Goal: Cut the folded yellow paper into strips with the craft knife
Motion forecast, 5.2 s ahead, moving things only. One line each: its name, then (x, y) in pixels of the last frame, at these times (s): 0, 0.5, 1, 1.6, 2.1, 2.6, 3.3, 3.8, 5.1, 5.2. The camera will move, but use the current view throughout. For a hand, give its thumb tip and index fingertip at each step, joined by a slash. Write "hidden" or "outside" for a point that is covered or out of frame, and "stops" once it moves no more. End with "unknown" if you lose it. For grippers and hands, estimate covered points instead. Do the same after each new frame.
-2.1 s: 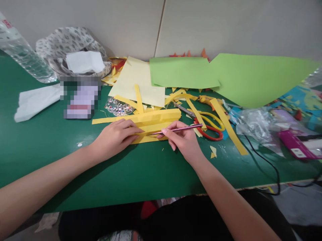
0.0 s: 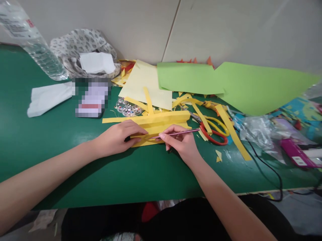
pink craft knife: (175, 134) (180, 133) (194, 131) (175, 134) (177, 133) (186, 132) (195, 130) (179, 134) (183, 131) (182, 133)
left hand: (140, 136)/(147, 134) (141, 137)/(146, 135) (142, 138)/(146, 135) (141, 137)/(147, 135) (141, 137)/(146, 134) (141, 139)/(145, 135) (142, 138)/(145, 135) (133, 142)/(145, 134) stops
right hand: (159, 135)/(163, 138) (165, 132)/(169, 136) (178, 130)/(182, 133) (158, 134)/(163, 137) (162, 133)/(167, 137) (171, 131)/(175, 135) (177, 128)/(181, 133) (165, 133)/(170, 137) stops

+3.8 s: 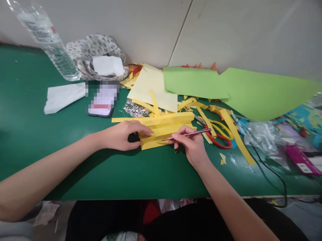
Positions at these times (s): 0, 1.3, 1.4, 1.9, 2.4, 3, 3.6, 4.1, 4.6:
pink craft knife: (185, 135) (189, 133) (189, 134) (174, 136) (176, 137) (175, 137) (185, 135) (175, 137) (183, 135)
right hand: (171, 134)/(176, 138) (175, 132)/(179, 135) (173, 133)/(177, 136) (158, 136)/(164, 139) (162, 136)/(166, 140) (161, 136)/(166, 139) (169, 134)/(174, 139) (161, 137)/(166, 141) (169, 135)/(173, 138)

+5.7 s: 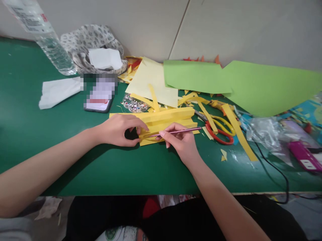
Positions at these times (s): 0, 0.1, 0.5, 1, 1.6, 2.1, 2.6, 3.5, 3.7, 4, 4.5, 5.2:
right hand: (160, 132)/(165, 136) (157, 133)/(162, 137) (156, 133)/(161, 137) (160, 131)/(165, 135) (154, 133)/(160, 136) (159, 131)/(165, 135) (154, 133)/(160, 137) stops

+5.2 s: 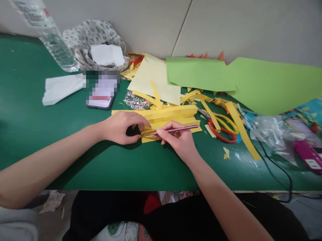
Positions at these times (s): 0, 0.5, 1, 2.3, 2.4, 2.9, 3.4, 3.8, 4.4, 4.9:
pink craft knife: (172, 131) (171, 130) (172, 131) (172, 132) (174, 132) (175, 131) (177, 130) (190, 128) (219, 126) (223, 134)
left hand: (137, 134)/(148, 128) (139, 135)/(149, 129) (144, 138)/(149, 129) (144, 139)/(149, 129) (144, 139)/(149, 129) (145, 139)/(149, 129) (144, 139)/(149, 129) (145, 139)/(149, 129) (145, 139)/(149, 129) (148, 133)/(146, 129)
right hand: (156, 130)/(162, 134) (156, 130)/(162, 134) (157, 131)/(163, 135) (156, 132)/(162, 135) (157, 131)/(163, 135) (159, 131)/(165, 135) (162, 130)/(168, 134) (174, 127)/(179, 131) (201, 124)/(205, 127) (204, 124)/(205, 123)

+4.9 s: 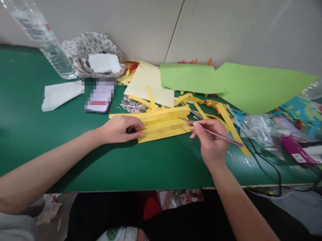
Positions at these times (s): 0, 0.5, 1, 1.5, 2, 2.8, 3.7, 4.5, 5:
pink craft knife: (211, 132) (161, 151) (173, 144) (211, 129) (208, 123) (215, 121) (232, 132) (187, 136) (199, 129)
folded yellow paper: (164, 125) (166, 121) (164, 117) (165, 117) (164, 116) (164, 114) (206, 105) (165, 121) (162, 96)
yellow paper strip: hidden hidden (157, 133) (171, 147) (185, 148) (193, 146) (203, 172) (203, 172) (205, 141)
left hand: (143, 135)/(142, 131) (144, 128)/(143, 126) (140, 122)/(138, 121) (141, 122)/(138, 121) (140, 122)/(137, 120) (139, 120)/(137, 117) (143, 136)/(150, 130) (141, 127)/(136, 127) (137, 114)/(133, 115)
right hand: (195, 124)/(195, 123) (151, 148)/(143, 146) (162, 141)/(157, 136) (200, 122)/(200, 122) (190, 118)/(208, 113) (208, 117)/(224, 113) (208, 115)/(227, 118) (180, 135)/(185, 135) (190, 133)/(193, 132)

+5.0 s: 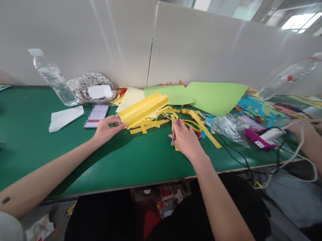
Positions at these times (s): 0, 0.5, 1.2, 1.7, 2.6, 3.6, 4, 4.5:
pink craft knife: (176, 131) (203, 123) (157, 132) (150, 139) (152, 143) (150, 142) (151, 143) (155, 141)
folded yellow paper: (143, 110) (152, 129) (152, 135) stops
left hand: (126, 124)/(123, 126) (130, 136)/(127, 137) (129, 143)/(128, 143) (128, 143)/(128, 143) (126, 142)/(128, 142) (126, 143)/(127, 144) stops
right hand: (171, 135)/(172, 134) (200, 111)/(190, 114) (147, 134)/(149, 133) (142, 143)/(140, 141) (141, 143)/(142, 143) (140, 144)/(142, 143) (141, 143)/(143, 144) (144, 141)/(147, 143)

